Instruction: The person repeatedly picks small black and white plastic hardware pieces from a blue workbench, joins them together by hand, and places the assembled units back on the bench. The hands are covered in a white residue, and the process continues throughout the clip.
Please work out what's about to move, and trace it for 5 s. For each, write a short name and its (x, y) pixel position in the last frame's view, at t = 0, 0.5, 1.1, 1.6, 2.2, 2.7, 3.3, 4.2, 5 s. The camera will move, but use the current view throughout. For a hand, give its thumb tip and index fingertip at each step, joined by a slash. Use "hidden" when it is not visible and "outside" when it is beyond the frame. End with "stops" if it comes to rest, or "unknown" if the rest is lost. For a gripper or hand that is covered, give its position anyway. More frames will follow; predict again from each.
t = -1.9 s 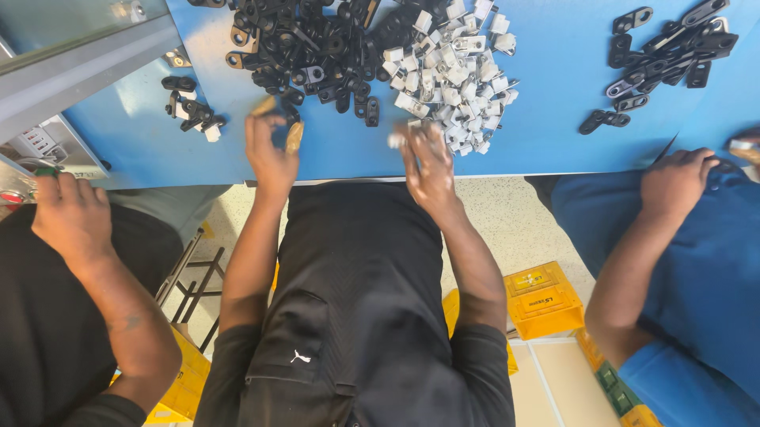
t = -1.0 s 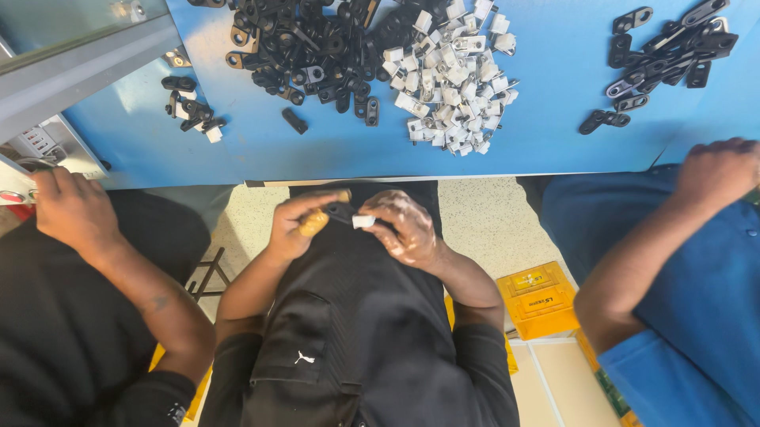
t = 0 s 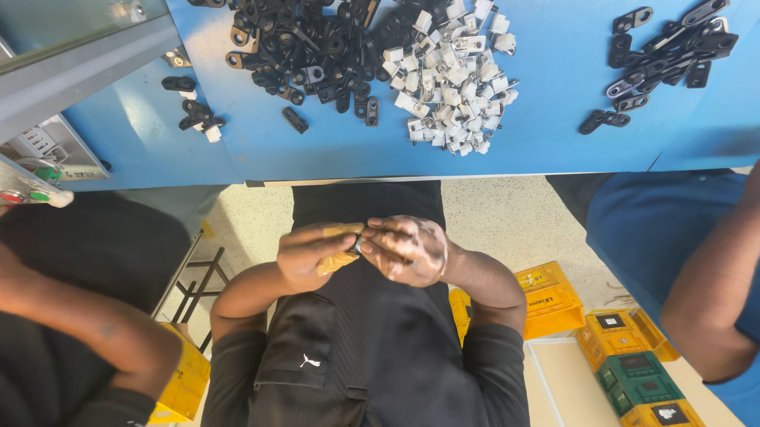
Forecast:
black plastic link: (354, 248) (356, 240) (363, 243) (362, 257) hidden hidden (303, 210) (168, 103) hidden
white plastic clip: (360, 244) (361, 256) (375, 249) (360, 257) (339, 268) (324, 288) (311, 216) (182, 103) hidden
black plastic link: (294, 120) (294, 120) (294, 120) (294, 120) (294, 120) (294, 120) (294, 120) (294, 120) (343, 178)
white plastic clip: (416, 123) (416, 123) (416, 123) (416, 123) (416, 123) (416, 123) (416, 123) hidden (392, 212)
left hand: (355, 254)/(354, 238) (349, 262)/(344, 228) (356, 259)/(342, 239) (350, 275)/(336, 257) (329, 268)/(320, 258) (303, 289)/(291, 258) (306, 218)/(293, 191) (204, 129)/(183, 120) (339, 179)/(350, 164)
right hand: (364, 247)/(377, 250) (365, 248)/(369, 247) (376, 258)/(385, 248) (361, 275)/(368, 264) (344, 257)/(353, 261) (325, 278)/(340, 278) (315, 228)/(315, 215) (412, 141)/(406, 121) (389, 222)/(381, 202)

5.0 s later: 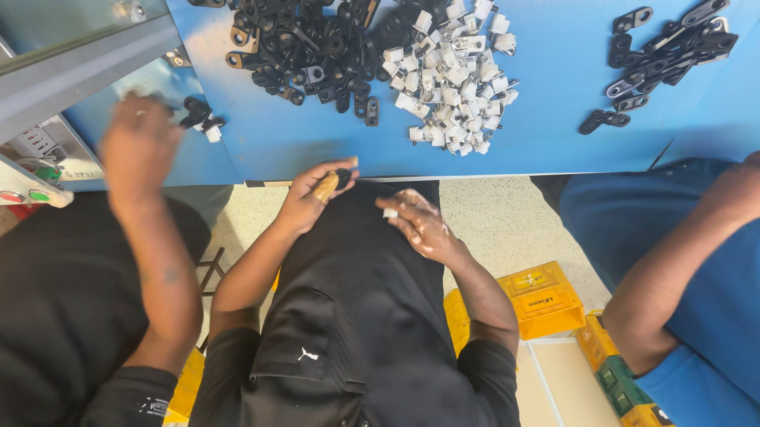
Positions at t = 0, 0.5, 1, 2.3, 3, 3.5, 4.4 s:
black plastic link: (341, 179) (345, 242) (331, 263) (339, 271) (346, 265) (300, 224) (230, 161)
white plastic clip: (389, 212) (357, 241) (341, 255) (351, 275) (348, 276) (345, 277) (243, 156)
left hand: (337, 180)/(347, 164) (337, 239)/(346, 228) (334, 250)/(338, 243) (335, 278)/(325, 259) (334, 284)/(316, 265) (335, 275)/(320, 261) (242, 162)/(232, 157)
right hand: (387, 223)/(379, 202) (356, 246)/(362, 240) (350, 263)/(356, 267) (356, 263)/(360, 256) (343, 278)/(349, 272) (345, 274)/(342, 258) (390, 168)/(382, 154)

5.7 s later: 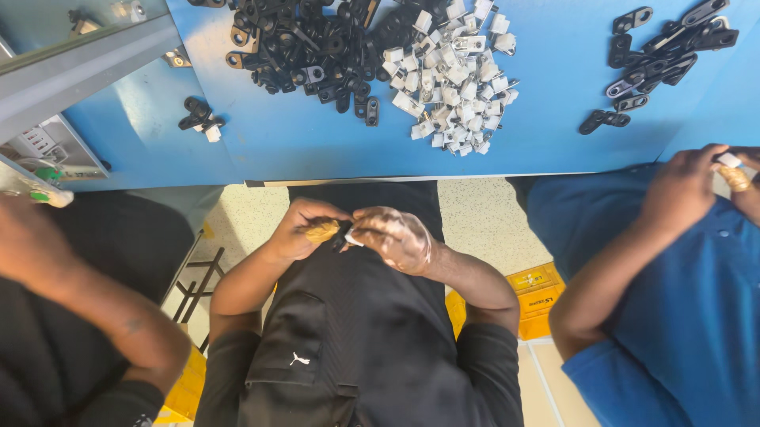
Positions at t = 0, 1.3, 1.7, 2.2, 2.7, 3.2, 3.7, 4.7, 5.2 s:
black plastic link: (340, 236) (352, 252) (349, 243) (336, 249) (262, 169) (156, 114) (156, 114) (156, 114) hidden
white plastic clip: (354, 236) (366, 258) (356, 245) (342, 262) (282, 165) (146, 107) (146, 107) (146, 107) hidden
black plastic link: hidden hidden hidden (327, 94) (327, 94) (321, 92) (318, 149) (308, 189) (355, 237)
white plastic clip: (422, 129) (422, 129) (422, 129) (422, 129) (422, 129) (396, 148) (316, 188) (346, 210) (365, 224)
left hand: (331, 232)/(345, 219) (342, 264)/(329, 249) (332, 264)/(318, 254) (329, 262)/(316, 244) (272, 175)/(261, 169) (344, 114)/(332, 91) (310, 150)/(311, 135) (295, 192)/(300, 173) (353, 226)/(361, 218)
right hand: (361, 237)/(358, 234) (354, 267)/(371, 251) (351, 247)/(357, 243) (342, 251)/(349, 250) (363, 184)/(363, 173) (405, 156)/(400, 145) (378, 201)/(374, 184) (341, 241)/(321, 233) (369, 233)/(376, 235)

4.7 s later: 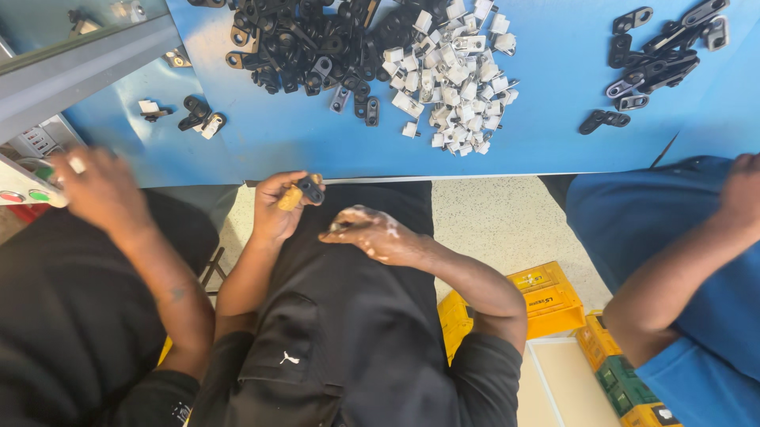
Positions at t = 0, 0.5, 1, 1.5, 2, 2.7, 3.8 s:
black plastic link: (310, 190) (356, 237) (364, 233) (359, 240) (359, 242) hidden (197, 115)
white plastic clip: (348, 210) (367, 224) (373, 241) (372, 244) hidden hidden (210, 125)
left hand: (297, 192)/(302, 174) (355, 226)/(363, 218) (369, 245)/(365, 236) (354, 241)/(348, 225) (350, 261)/(339, 241) (341, 276)/(322, 257) (224, 138)/(206, 131)
right hand: (344, 241)/(323, 233) (371, 233)/(378, 235) (371, 237)/(377, 233) (372, 241)/(381, 238) (366, 255)/(370, 250) (352, 264)/(374, 261) (417, 151)/(405, 130)

